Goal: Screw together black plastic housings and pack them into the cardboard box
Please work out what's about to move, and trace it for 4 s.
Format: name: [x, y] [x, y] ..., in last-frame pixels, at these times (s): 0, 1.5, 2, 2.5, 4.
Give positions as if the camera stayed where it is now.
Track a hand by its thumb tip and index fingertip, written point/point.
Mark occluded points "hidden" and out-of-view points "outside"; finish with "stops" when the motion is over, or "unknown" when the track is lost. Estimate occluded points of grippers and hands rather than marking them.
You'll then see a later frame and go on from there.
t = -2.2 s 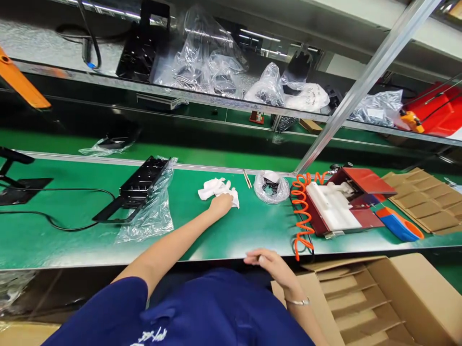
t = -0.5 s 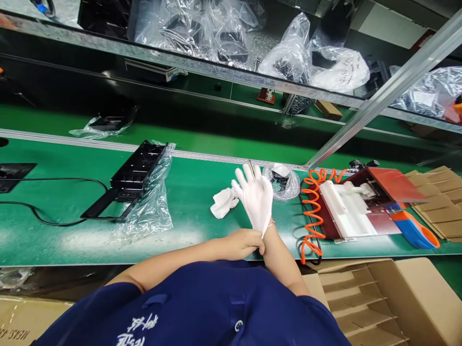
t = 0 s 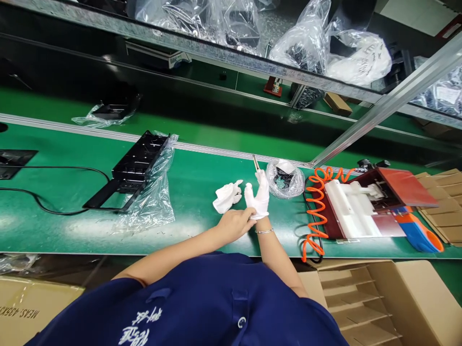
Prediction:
left hand: [253, 220]/[253, 215] [229, 207]/[226, 211] [228, 185]/[218, 179] [235, 169]/[235, 174] [240, 193]/[239, 174]

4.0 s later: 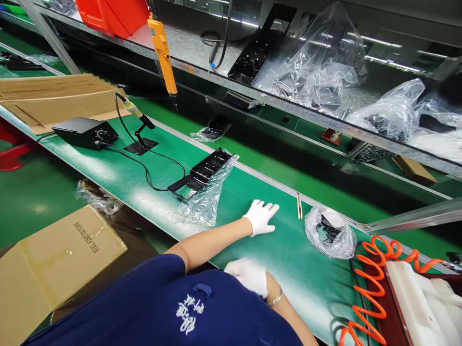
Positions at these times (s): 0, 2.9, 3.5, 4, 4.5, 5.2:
long black plastic housing: [203, 172] hidden [379, 272] [303, 285] [304, 280] [303, 279]
clear plastic bag: [204, 200] [298, 194] [268, 244] [287, 273] stops
left hand: [275, 228]/[278, 208] [283, 200]/[280, 204] [266, 224]/[268, 216] [261, 192]/[274, 194] [246, 190]/[266, 196] [247, 200]/[266, 198]

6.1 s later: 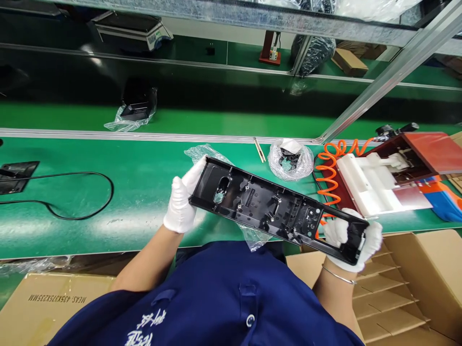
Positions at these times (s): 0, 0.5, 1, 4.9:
long black plastic housing: [277, 211] [278, 212] [267, 214] [236, 195]
left hand: [172, 174]/[207, 158] [171, 178]/[204, 159] [152, 183]/[197, 159] [225, 214]/[226, 211]

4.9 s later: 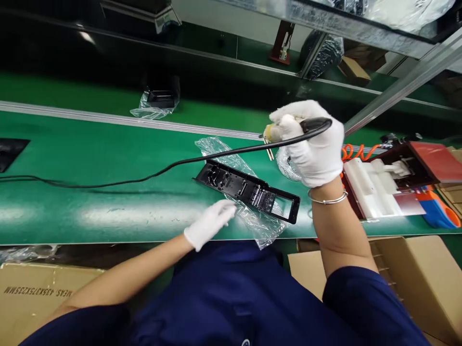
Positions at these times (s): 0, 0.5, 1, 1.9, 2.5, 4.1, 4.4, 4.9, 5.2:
long black plastic housing: [248, 190] [253, 181] [230, 176] [225, 173] stops
corded soldering iron with yellow handle: [278, 132] [270, 133] [263, 134] [237, 137] [239, 139] [233, 142] [234, 138] [235, 144] [234, 144]
left hand: [238, 209]/[236, 206] [239, 166]/[239, 171] [216, 159]/[214, 160] [215, 161]/[214, 158] [215, 161]/[215, 157] [213, 165]/[212, 158] [217, 166]/[216, 157] [215, 168]/[216, 159] [216, 169]/[218, 160]

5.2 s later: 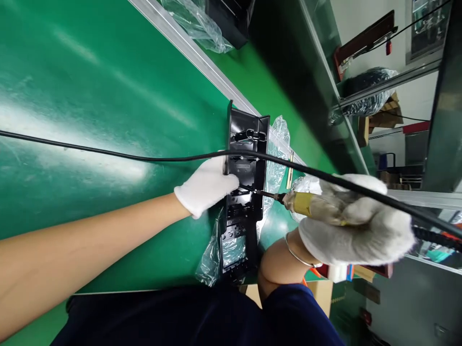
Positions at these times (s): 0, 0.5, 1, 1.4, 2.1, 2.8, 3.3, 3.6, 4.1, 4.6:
long black plastic housing: [244, 197] [244, 190] [243, 189] [242, 188] stops
corded soldering iron with yellow handle: [315, 201] [313, 204] [313, 198] [310, 197] [308, 197] stops
left hand: [232, 180]/[239, 165] [242, 180]/[238, 166] [247, 179]/[236, 166] [248, 177]/[235, 165] [246, 177]/[233, 167] [245, 177]/[235, 165] [242, 177]/[235, 163] [244, 175]/[237, 163] [240, 179]/[236, 163] [244, 176]/[237, 163]

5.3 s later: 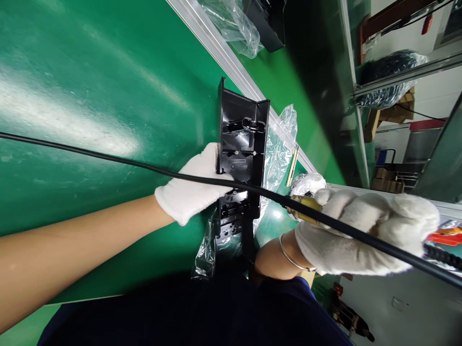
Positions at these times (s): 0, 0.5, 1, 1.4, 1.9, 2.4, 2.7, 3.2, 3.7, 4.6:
left hand: [242, 175]/[235, 157] [241, 176]/[235, 158] [237, 179]/[234, 158] [237, 178]/[234, 157] [233, 181]/[234, 159] [234, 179]/[233, 157] [233, 181]/[231, 159] [233, 178]/[231, 158] [238, 176]/[231, 159] [244, 173]/[238, 154]
right hand: [400, 220]/[398, 213] [401, 223]/[396, 212] [404, 226]/[393, 215] [404, 223]/[391, 218] [391, 217]/[391, 213] [402, 225]/[386, 219] [414, 232]/[384, 223] [399, 220]/[386, 220] [389, 217]/[388, 214] [405, 222]/[393, 213]

